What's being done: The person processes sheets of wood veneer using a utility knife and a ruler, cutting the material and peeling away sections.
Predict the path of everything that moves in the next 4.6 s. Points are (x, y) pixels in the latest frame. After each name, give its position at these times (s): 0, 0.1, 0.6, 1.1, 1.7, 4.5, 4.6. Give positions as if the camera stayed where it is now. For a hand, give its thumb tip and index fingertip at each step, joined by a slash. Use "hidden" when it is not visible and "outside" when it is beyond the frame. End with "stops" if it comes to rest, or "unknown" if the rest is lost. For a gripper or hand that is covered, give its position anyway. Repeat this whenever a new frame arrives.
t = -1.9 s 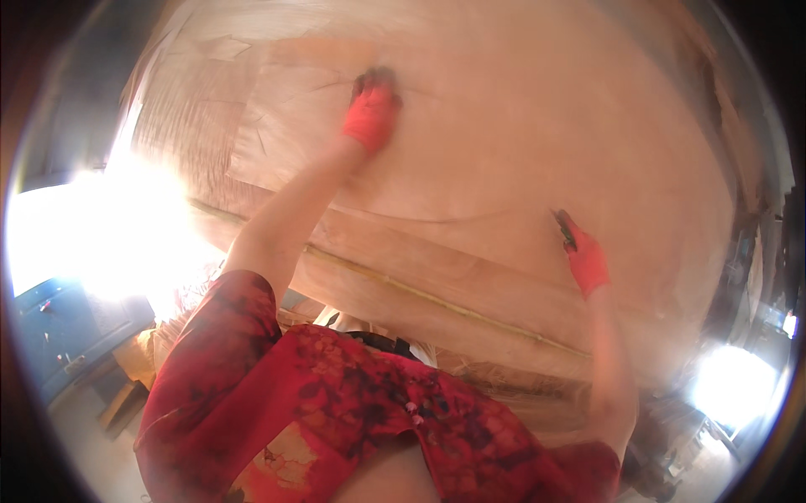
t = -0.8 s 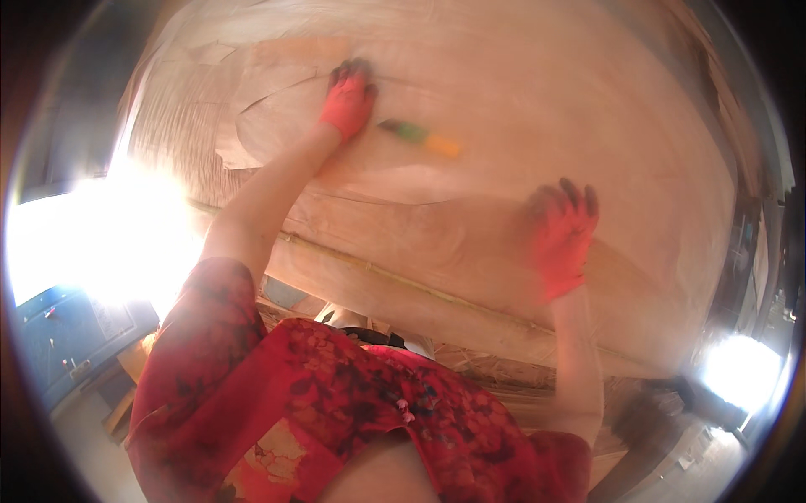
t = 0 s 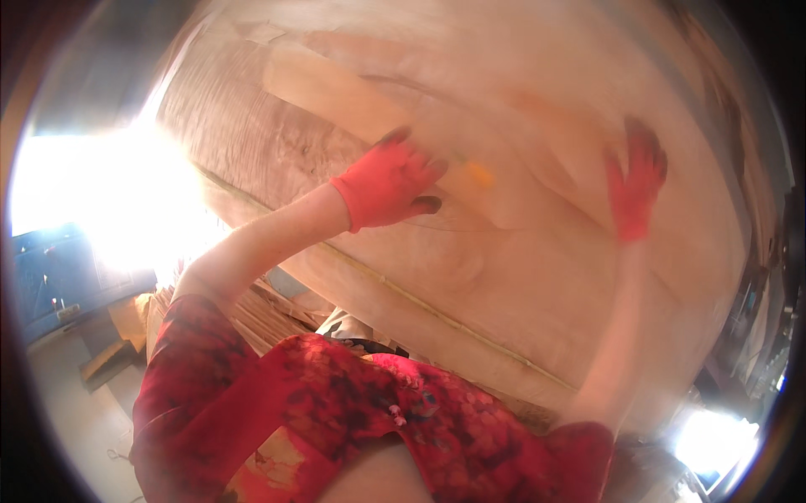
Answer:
long wood veneer offcut: (554, 132) (535, 143) (498, 130) (506, 56) outside (142, 70) (142, 71)
left hand: (441, 207)/(452, 169) (431, 209)/(441, 170) (417, 227)/(423, 190) (361, 209)/(370, 190) (260, 124)/(234, 110) (116, 157)/(118, 160) (119, 160)/(121, 163)
right hand: (615, 161)/(633, 132) (596, 209)/(621, 169) (602, 226)/(602, 205) (615, 126)/(614, 106) (596, 78)/(602, 48) (144, 30)/(139, 34) (145, 31)/(140, 35)

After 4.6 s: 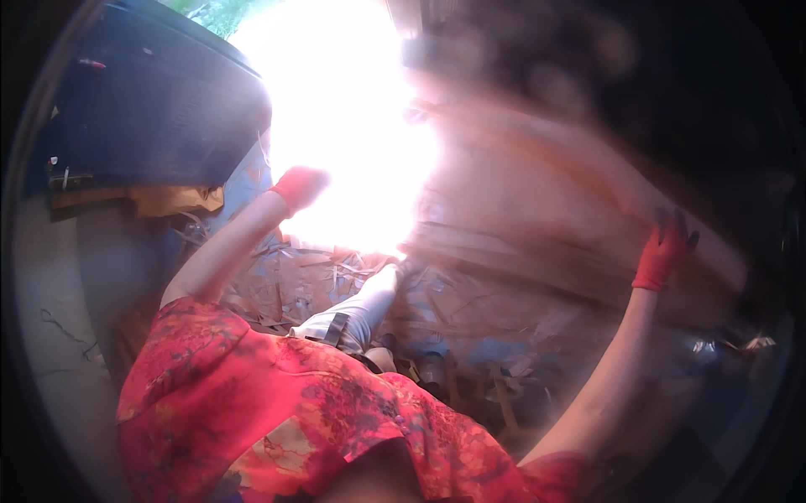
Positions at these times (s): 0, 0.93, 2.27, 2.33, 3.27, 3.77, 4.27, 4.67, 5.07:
long wood veneer offcut: (554, 151) (506, 178) (620, 318) (620, 318) (620, 318) (620, 318) (620, 318) (620, 318) hidden
left hand: (326, 180)/(322, 186) (415, 205)/(413, 205) (533, 335)/(534, 333) (543, 348)/(543, 347) (512, 384)/(512, 381) (412, 428)/(411, 419) (392, 433)/(387, 433) (428, 440)/(427, 431) (514, 437)/(512, 433)
right hand: (663, 226)/(660, 210) (487, 211)/(482, 207) (402, 419)/(393, 416) (397, 424)/(383, 421) (375, 428)/(378, 423) (342, 443)/(349, 437) (340, 446)/(351, 437) (385, 461)/(388, 450) (425, 458)/(425, 452)

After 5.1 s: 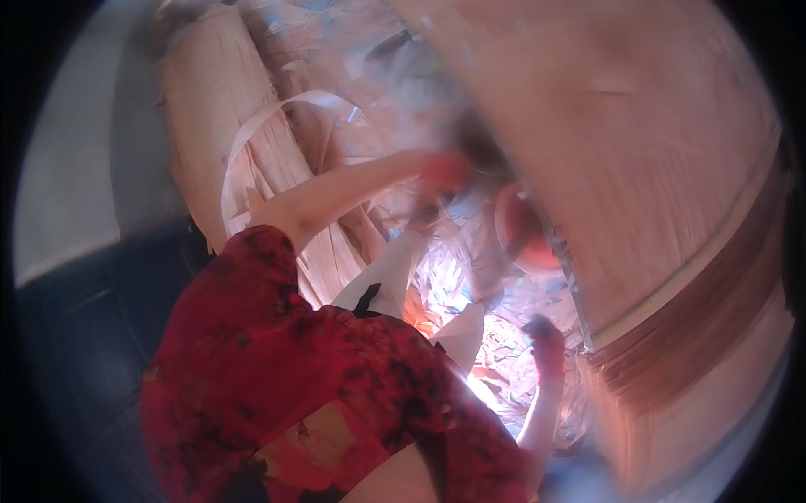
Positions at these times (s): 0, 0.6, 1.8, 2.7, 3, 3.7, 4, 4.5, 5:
white paper tape strip: hidden hidden hidden hidden hidden hidden hidden (480, 203) (556, 384)
left hand: (451, 191)/(455, 189) (461, 144)/(467, 138) (333, 218)/(333, 217) (339, 201)/(340, 199) (312, 190)/(309, 191) (392, 142)/(394, 140) (411, 116)/(426, 106) (447, 158)/(466, 151) (531, 380)/(548, 371)
right hand: (533, 325)/(533, 316) (444, 173)/(469, 149) (346, 213)/(346, 189) (381, 194)/(384, 179) (470, 314)/(473, 308) (456, 201)/(454, 196) (490, 170)/(494, 168) (482, 239)/(483, 241) (581, 389)/(573, 382)

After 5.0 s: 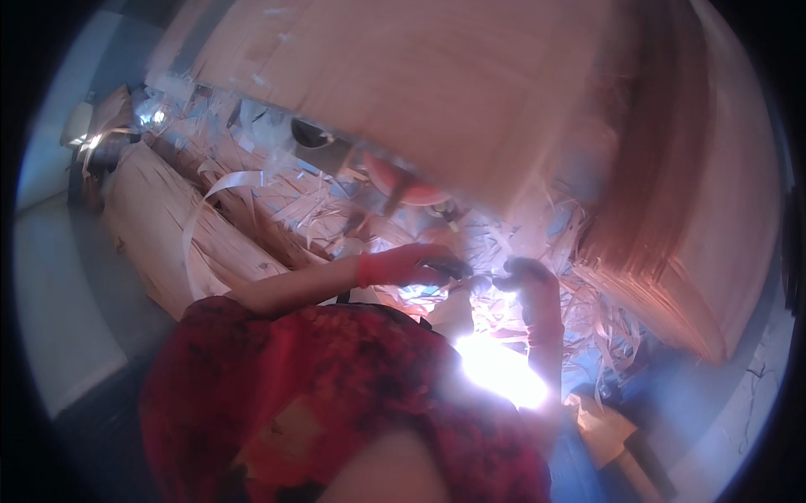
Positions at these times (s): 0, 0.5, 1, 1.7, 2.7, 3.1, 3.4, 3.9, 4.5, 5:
white paper tape strip: (481, 277) (641, 250) (669, 118) outside outside outside outside outside outside (521, 10)
left hand: (441, 281)/(463, 267) (650, 253)/(651, 241) (683, 108)/(681, 110) outside outside outside outside outside outside outside
right hand: (517, 268)/(510, 269) (628, 296)/(624, 289) (684, 132)/(674, 121) outside outside outside outside outside outside outside

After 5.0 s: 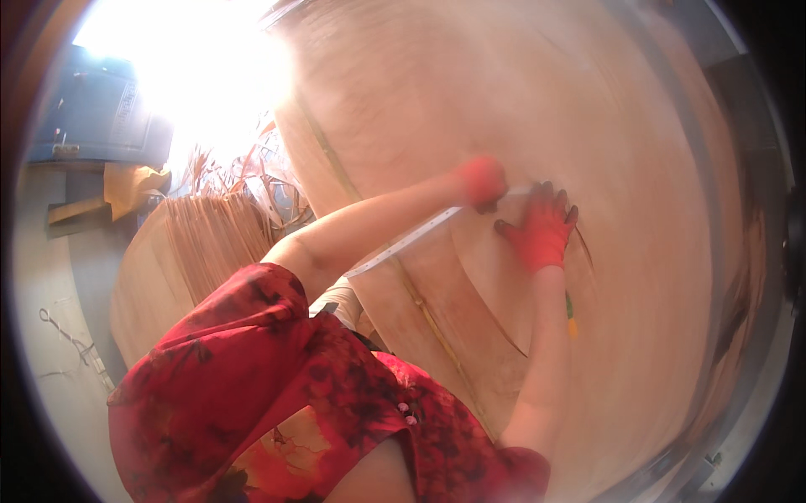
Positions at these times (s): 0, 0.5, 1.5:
white paper tape strip: (428, 226) (391, 247) (396, 237)
left hand: (500, 198)/(494, 195) (459, 178)/(455, 187) (413, 209)/(416, 216)
right hand: (502, 224)/(542, 186) (509, 228)/(552, 185) (457, 249)/(485, 212)

